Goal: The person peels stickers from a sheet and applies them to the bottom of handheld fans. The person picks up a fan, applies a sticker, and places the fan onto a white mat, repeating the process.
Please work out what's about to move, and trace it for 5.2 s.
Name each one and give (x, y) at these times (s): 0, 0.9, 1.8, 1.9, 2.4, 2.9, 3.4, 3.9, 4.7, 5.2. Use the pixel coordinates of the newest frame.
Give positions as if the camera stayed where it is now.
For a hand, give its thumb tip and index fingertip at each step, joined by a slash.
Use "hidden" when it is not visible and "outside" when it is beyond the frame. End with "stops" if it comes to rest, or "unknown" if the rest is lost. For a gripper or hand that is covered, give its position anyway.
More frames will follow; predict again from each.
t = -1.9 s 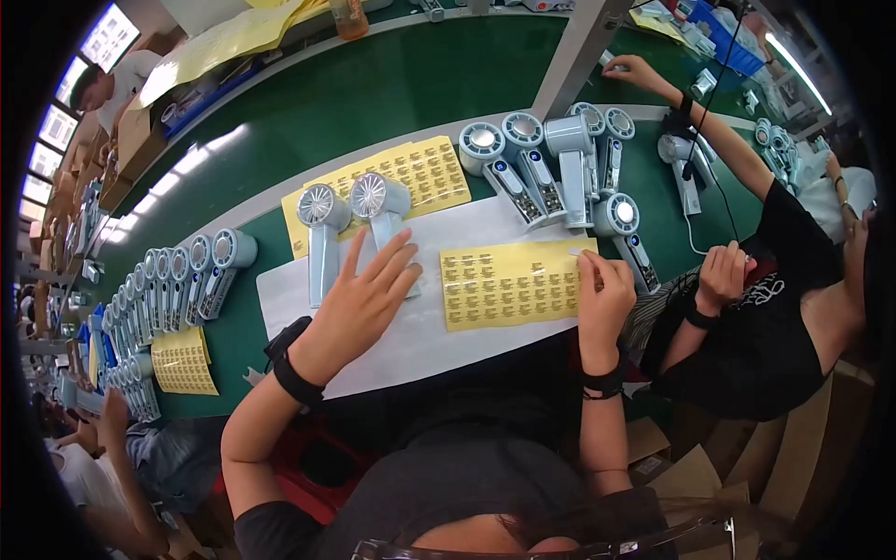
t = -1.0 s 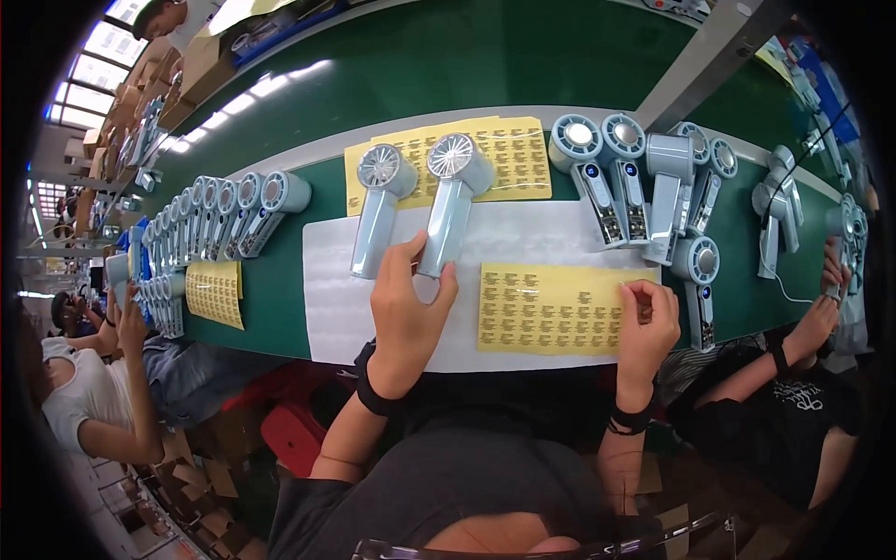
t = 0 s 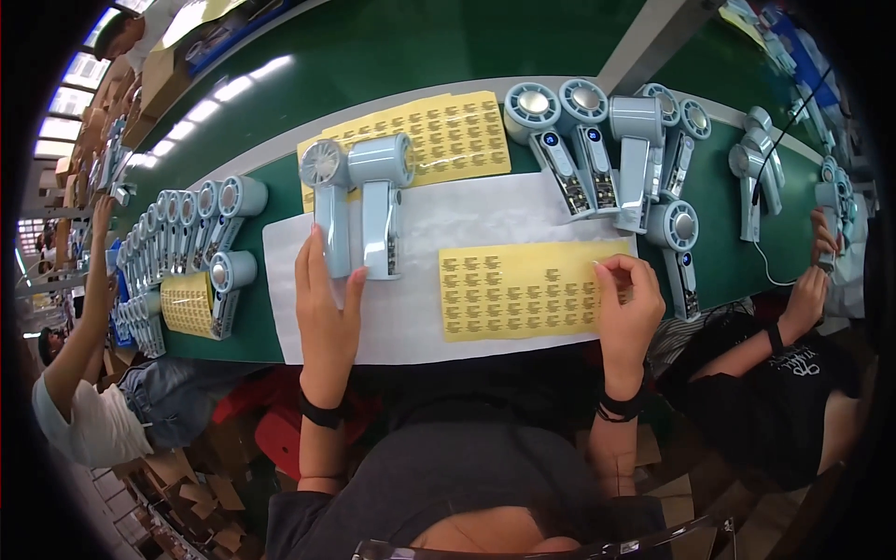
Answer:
light blue handheld fan: (330, 200) (332, 209) (332, 209) (332, 209) (332, 209) (332, 209) (332, 209) (332, 209) (327, 211) (313, 220)
yellow sticker sheet: (532, 290) (491, 289) (498, 293) (497, 292) (490, 291) (475, 294) (483, 294) (495, 292) (482, 298) (482, 298)
left hand: (361, 272)/(316, 230) (457, 367)/(488, 322) (446, 349)/(486, 316) (446, 349)/(486, 318) (445, 350)/(484, 316) (444, 349)/(487, 325) (442, 346)/(484, 318) (458, 368)/(483, 326) (368, 289)/(334, 266) (334, 291)/(320, 270)
right hand: (603, 267)/(613, 266) (528, 297)/(534, 288) (406, 259)/(416, 256) (407, 257)/(416, 253) (471, 264)/(480, 260) (453, 265)/(461, 256) (470, 261)/(480, 257) (383, 260)/(389, 249) (379, 233)/(390, 219) (364, 259)/(376, 248)

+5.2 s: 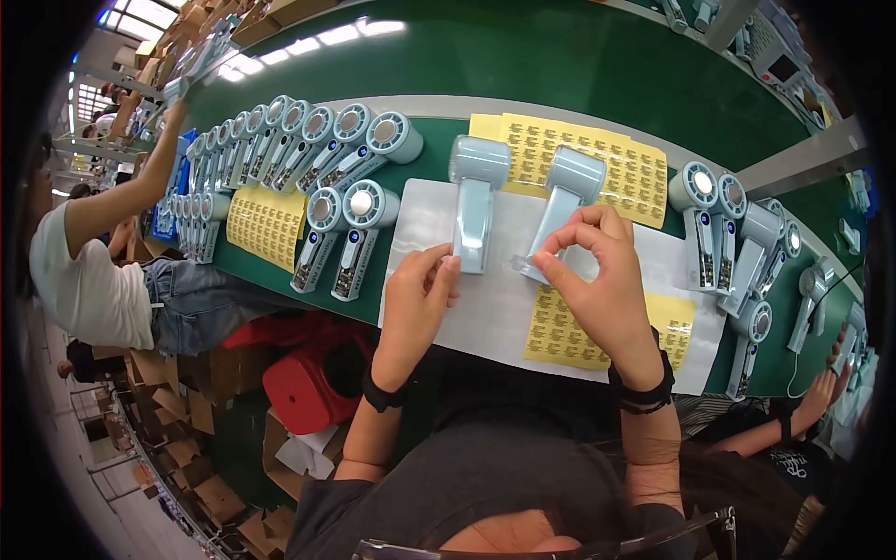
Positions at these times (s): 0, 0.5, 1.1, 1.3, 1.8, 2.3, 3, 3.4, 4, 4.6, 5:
light blue handheld fan: (567, 199) (567, 199) (567, 199) (567, 199) (563, 194) (625, 64) (664, 78) (708, 113) stops
light blue handheld fan: (475, 196) (460, 192) (460, 192) (466, 192) (469, 178) (562, 39) (638, 46) (686, 78) stops
yellow sticker sheet: (602, 330) (602, 330) (602, 330) (602, 330) (602, 330) (602, 330) (583, 328) (603, 314) (608, 309) (631, 311) (649, 307)
large white backing sheet: (532, 286) (532, 286) (532, 286) (532, 286) (532, 286) (532, 286) (532, 286) (532, 286) (532, 286) (529, 278) (565, 261)
left hand: (461, 272)/(447, 246) (480, 269)/(448, 223) (480, 271)/(449, 226) (478, 271)/(444, 224) (528, 219)/(480, 193) (577, 99)/(536, 77) (620, 114)/(602, 85) (446, 284)/(402, 245) (443, 304)/(399, 288) (396, 311)/(385, 307) (567, 348)/(563, 351)
right hand: (540, 259)/(552, 253) (477, 237)/(489, 232) (475, 244)/(485, 237) (505, 224)/(514, 204) (676, 265)/(709, 224) (718, 312)/(736, 283) (649, 337)/(682, 309) (673, 328)/(706, 306) (595, 361)/(632, 301) (629, 319)/(659, 238) (595, 306)/(617, 232)

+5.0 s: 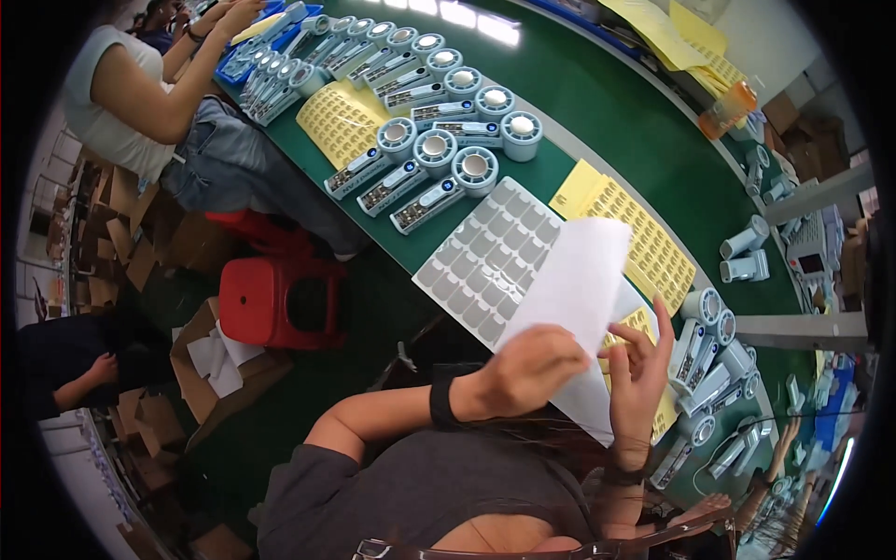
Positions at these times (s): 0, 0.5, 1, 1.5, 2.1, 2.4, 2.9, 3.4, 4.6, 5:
yellow sticker sheet: (641, 367) (641, 367) (634, 416) (684, 500) (729, 389) (745, 287) (621, 222) hidden (629, 244) (629, 244)
large white backing sheet: (581, 308) (566, 297) (654, 255) (713, 290) (678, 538) (701, 305) (259, 306) (217, 358) hidden hidden
left hand: (573, 370)/(573, 369) (545, 316)/(551, 275) (682, 377)/(683, 356) (759, 490)/(786, 413) unknown
right hand: (605, 349)/(643, 305) (656, 374)/(722, 339) (597, 435)/(635, 416) (678, 497)/(696, 487) (726, 496)/(744, 499) (721, 359)/(762, 347) (630, 252)/(650, 212) (691, 318)/(716, 295) (605, 406)/(648, 391) (636, 419)/(655, 406)

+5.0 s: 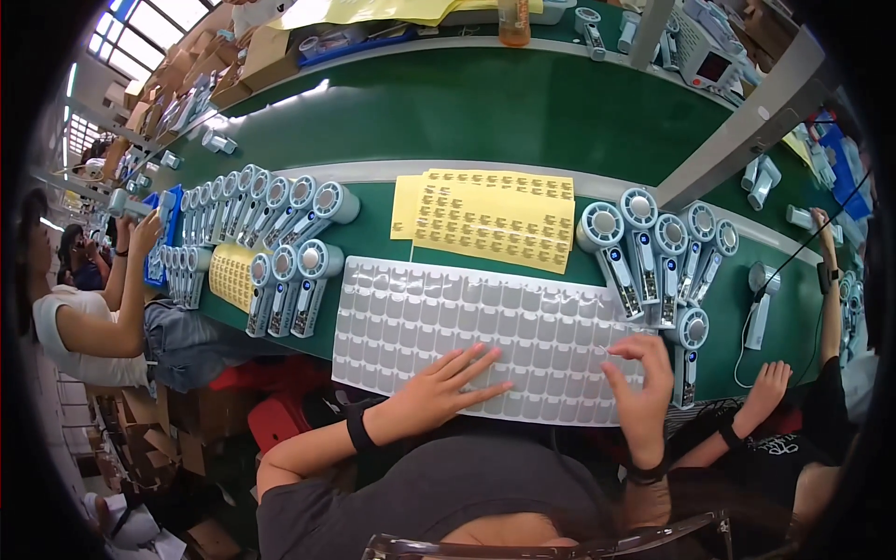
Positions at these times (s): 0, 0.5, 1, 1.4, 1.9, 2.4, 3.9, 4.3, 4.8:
light blue handheld fan: (312, 281) (312, 281) (312, 281) (314, 281) (398, 293) (398, 292) (380, 289) stops
light blue handheld fan: (284, 284) (284, 284) (284, 284) (284, 284) (302, 286) (311, 296) (476, 311) (458, 280) (424, 298)
light blue handheld fan: (260, 288) (260, 288) (260, 288) (279, 278) (281, 287) (285, 302) (412, 319) (410, 299) (404, 299)
left hand: (463, 398)/(508, 381) (459, 394)/(494, 351) (288, 287)/(254, 278) (288, 298)/(274, 288) (312, 299)/(290, 274) (321, 312)/(297, 285) (401, 345)/(423, 309) (405, 327)/(427, 288) (402, 328)/(417, 296)
right hand: (607, 372)/(620, 348) (529, 233)/(536, 223) (494, 235)/(506, 171) (334, 286)/(297, 225) (429, 299)/(394, 252) (404, 306)/(375, 215) (471, 279)/(510, 230) (444, 281)/(463, 229) (513, 241)/(521, 171)

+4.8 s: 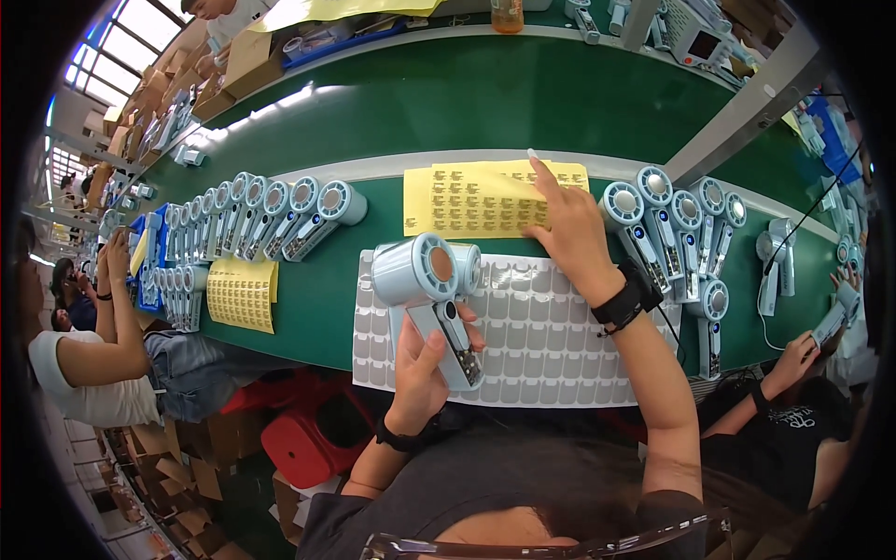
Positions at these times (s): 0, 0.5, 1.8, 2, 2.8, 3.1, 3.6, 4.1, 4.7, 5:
yellow sticker sheet: (507, 200) (582, 331) (578, 327) (578, 328) (583, 326) (583, 326) (583, 326) (583, 327) (578, 328) (588, 327)
light blue handheld fan: (431, 301) (504, 340) (534, 325) (536, 327) (536, 325) (537, 326) (533, 320) (519, 301) (507, 304) (507, 304)
small printed sticker: hidden hidden hidden hidden (549, 387) (537, 389) (527, 389) (519, 381) (507, 371) (507, 371)
small printed sticker: hidden hidden hidden hidden hidden hidden hidden hidden (569, 354) (469, 355)
left hand: (434, 332)/(441, 297) (500, 361)/(517, 322) (538, 343)/(533, 310) (539, 343)/(535, 313) (541, 341)/(538, 312) (541, 342)/(538, 313) (532, 346)/(514, 306) (526, 348)/(498, 297) (548, 402)/(550, 375) (464, 392)/(451, 374)
right hand: (528, 230)/(533, 158) (592, 356)/(603, 300) (584, 341)/(589, 334) (582, 327)/(589, 321) (552, 388)/(558, 381) (546, 387)/(554, 376) (576, 371)/(583, 365) (572, 330)/(579, 323) (569, 352)/(574, 343) (480, 356)/(489, 348)

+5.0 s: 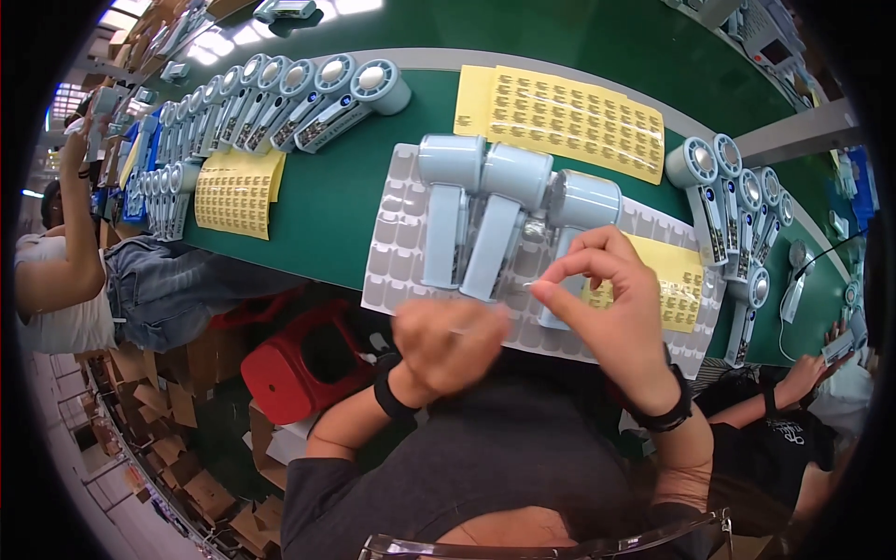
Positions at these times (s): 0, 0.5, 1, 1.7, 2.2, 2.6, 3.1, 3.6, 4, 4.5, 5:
yellow sticker sheet: (647, 283) (647, 283) (640, 284) (645, 283) (645, 283) (645, 283) (645, 283) (645, 283) (654, 281) (645, 281) (675, 299)
light blue handheld fan: (358, 102) (358, 102) (358, 102) (358, 102) (358, 102) (358, 102) (369, 98) (544, 160) (640, 200) stops
small printed sticker: (531, 287) (488, 283) stops
left hand: (502, 333)/(497, 308) (486, 304)/(471, 281) (489, 314)/(492, 303) (564, 376)/(580, 349) (423, 318)/(429, 301) (439, 298)/(441, 274) (331, 145)/(311, 121) (476, 251)/(510, 225) (611, 282)/(637, 262) (588, 347)/(605, 318) (513, 336)/(523, 321)
right hand: (542, 291)/(554, 283) (507, 286)/(516, 281) (626, 265)/(635, 263) (640, 292)/(646, 287) (462, 272)/(475, 266) (463, 269)/(472, 264) (688, 273)/(699, 259) (709, 302)/(716, 298) (645, 278)/(652, 276) (640, 294)/(648, 288) (567, 280)/(581, 273)

